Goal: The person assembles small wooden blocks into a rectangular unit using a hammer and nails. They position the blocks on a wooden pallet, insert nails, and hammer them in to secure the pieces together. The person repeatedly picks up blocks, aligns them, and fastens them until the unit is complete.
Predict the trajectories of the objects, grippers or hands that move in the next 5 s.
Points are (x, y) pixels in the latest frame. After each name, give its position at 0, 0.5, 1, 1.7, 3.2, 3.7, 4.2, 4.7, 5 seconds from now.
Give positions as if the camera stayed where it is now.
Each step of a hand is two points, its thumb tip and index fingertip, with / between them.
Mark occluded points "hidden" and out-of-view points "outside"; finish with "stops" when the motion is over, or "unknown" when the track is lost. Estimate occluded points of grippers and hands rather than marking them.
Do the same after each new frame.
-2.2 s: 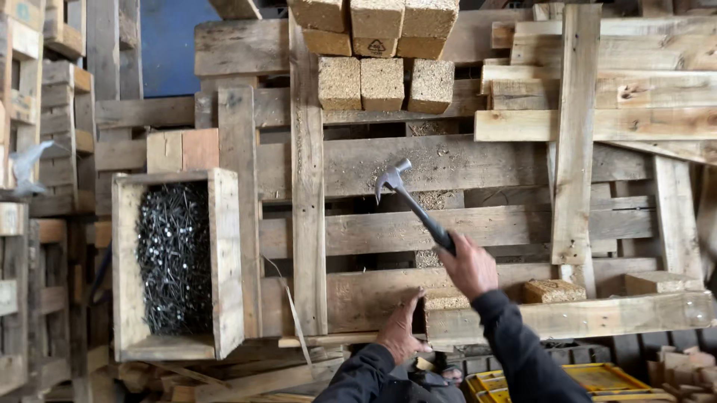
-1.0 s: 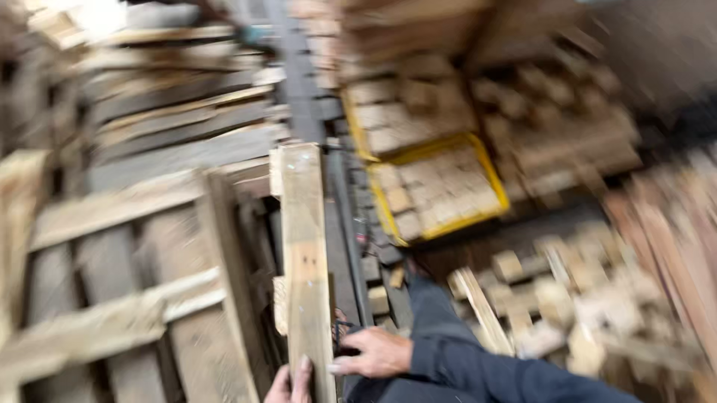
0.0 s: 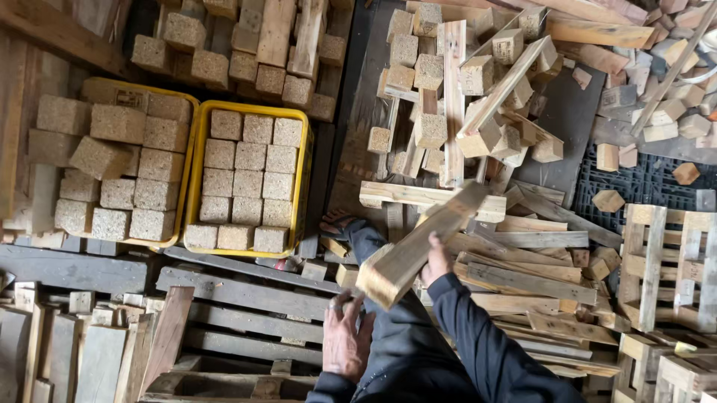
plank with blocks nailed on: (423, 241) (437, 190) (437, 190) hidden hidden hidden hidden hidden hidden
left hand: (371, 314)/(361, 294) (365, 321)/(365, 307) outside outside outside outside outside outside outside
right hand: (432, 214)/(419, 215) (373, 210)/(367, 212) (276, 351)/(273, 348) outside outside outside outside outside outside

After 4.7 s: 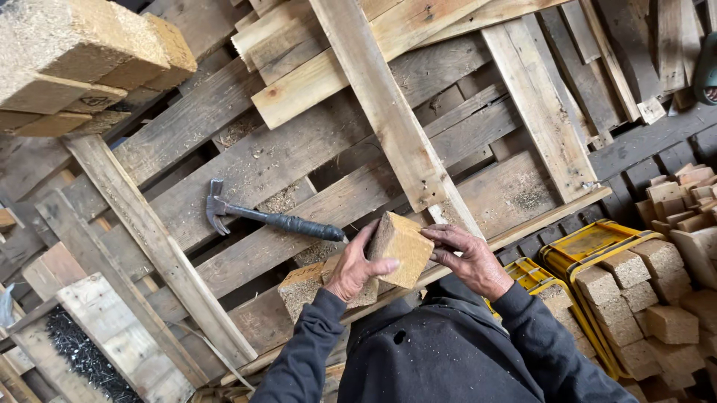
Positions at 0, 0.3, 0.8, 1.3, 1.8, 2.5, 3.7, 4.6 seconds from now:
chipboard block with orange side: (300, 291) (300, 291) (300, 291) (300, 291) (300, 291) (300, 291) (300, 291) (320, 282)
chipboard block: (350, 282) (350, 282) (350, 282) (350, 282) (354, 279) (390, 275) (442, 272) (432, 249)
chipboard block: (400, 250) (424, 243) (534, 210) (549, 195) stops
left hand: (394, 267)/(378, 219) (424, 281)/(398, 214) (540, 242)/(521, 180) (513, 212)/(501, 165) (363, 314)/(357, 254) (385, 283)/(369, 229) (413, 267)/(464, 260) (313, 307)/(310, 278)
right hand: (432, 258)/(423, 231) (458, 257)/(449, 231) (548, 261)/(568, 240) (523, 249)/(532, 238) (389, 298)/(386, 281) (418, 291)/(422, 255) (425, 304)/(437, 281) (343, 275)/(355, 256)

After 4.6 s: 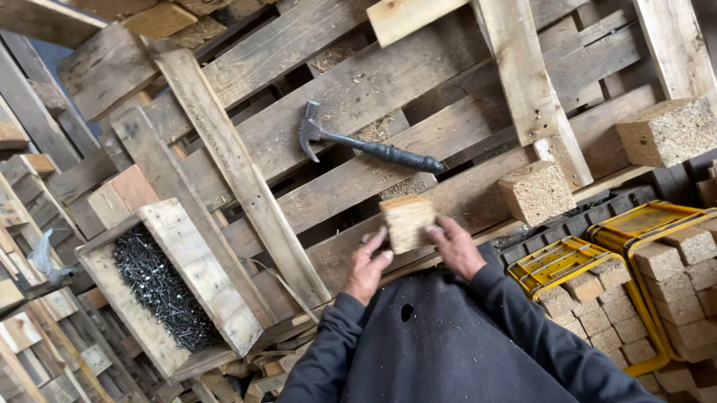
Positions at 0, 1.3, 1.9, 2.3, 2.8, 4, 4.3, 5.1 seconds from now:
chipboard block with orange side: (408, 223) (417, 246) (411, 241) stops
long wooden plank: (519, 56) (519, 56) outside (483, 66) (582, 198) (574, 198) (570, 201) (559, 203)
left hand: (391, 252)/(388, 224) (407, 253)/(385, 222) (474, 169)/(459, 150) (516, 59)/(469, 65) (540, 257)/(525, 186) (555, 230)/(556, 174) (558, 234)/(560, 178) (572, 224)/(575, 170)
right hand: (424, 222)/(432, 206) (453, 251)/(449, 242) (518, 91)/(562, 20) (484, 184)/(480, 158) (716, 128)/(708, 128) (691, 167)/(684, 154) (685, 171)/(678, 160) (713, 158)/(699, 149)

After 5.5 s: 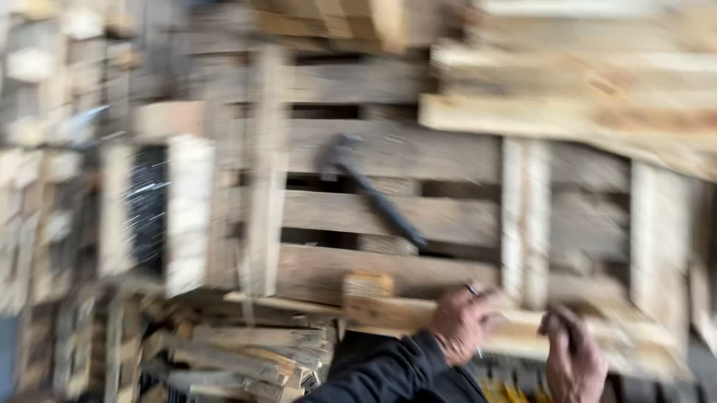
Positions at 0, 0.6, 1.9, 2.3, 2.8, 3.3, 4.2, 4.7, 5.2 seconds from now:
handful of nails: hidden hidden hidden (142, 241) (141, 254) (154, 222) (232, 215) (358, 322) (424, 378)
left hand: (500, 317)/(507, 293) (160, 269)/(159, 263) (127, 204)/(153, 200) (121, 232)/(140, 231) (114, 245)/(137, 243) (135, 221)/(153, 213) (197, 189)/(217, 205) (353, 286)/(371, 288) (410, 335)/(428, 343)
right hand: (553, 320)/(556, 307) (196, 250)/(188, 243) (160, 223)/(160, 221) (151, 211)/(150, 206) (176, 223)/(174, 223) (157, 220)/(160, 219) (264, 238)/(264, 239) (416, 366)/(414, 361) outside/(443, 402)

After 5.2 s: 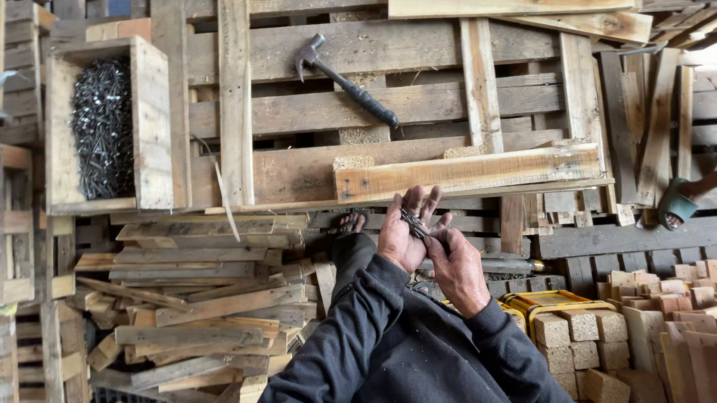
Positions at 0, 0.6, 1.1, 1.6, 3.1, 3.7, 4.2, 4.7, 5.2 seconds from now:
claw hammer: (342, 84) (342, 84) (342, 84) (342, 84) (556, 303) (537, 243) (538, 268) (527, 278) (534, 279)
handful of nails: (414, 224) (438, 172) (423, 167) (402, 148) (533, 180) (530, 165) (541, 170) (530, 179) (520, 189)
left hand: (396, 192)/(413, 190) (424, 137)/(445, 156) (417, 145)/(427, 155) (394, 135)/(404, 142) (550, 187)/(543, 187) (544, 164)/(543, 152) (556, 182)/(536, 172) (536, 209)/(534, 181) (540, 180)/(539, 187)
right hand: (430, 243)/(433, 242) (444, 183)/(448, 176) (433, 170)/(436, 163) (415, 143)/(413, 141) (496, 307)/(490, 309) (496, 266)/(492, 269) (502, 271)/(486, 273) (495, 280)/(479, 284) (493, 284)/(482, 287)

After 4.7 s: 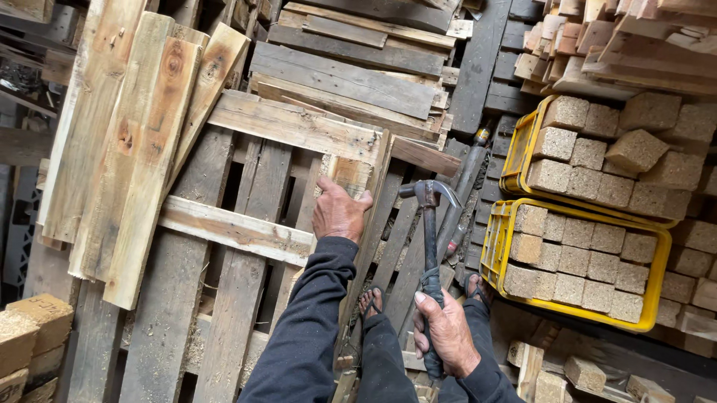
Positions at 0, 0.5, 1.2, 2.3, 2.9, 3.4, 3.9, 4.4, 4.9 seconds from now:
claw hammer: (430, 260) (432, 258) (400, 232) (433, 213) (565, 207) (531, 219) (537, 120) (427, 193) (408, 203)
handful of nails: (328, 194) (333, 214) (337, 226) (353, 173) (345, 174) (317, 177) (310, 169) (310, 169) (304, 180)
left hand: (366, 193)/(333, 186) (330, 190)/(339, 191) (331, 202)/(333, 200) (370, 167)/(366, 162) (350, 163)/(351, 159) (315, 156)/(303, 145) (308, 155)/(304, 146) (308, 152)/(290, 138) (316, 157)/(318, 159)
right hand: (420, 295)/(421, 304) (422, 301)/(425, 305) (408, 279)/(414, 275) (441, 269)/(440, 269) (466, 268)/(458, 253) (564, 241)/(535, 205) (610, 203)/(564, 194) (433, 246)/(441, 245) (420, 250)/(424, 251)

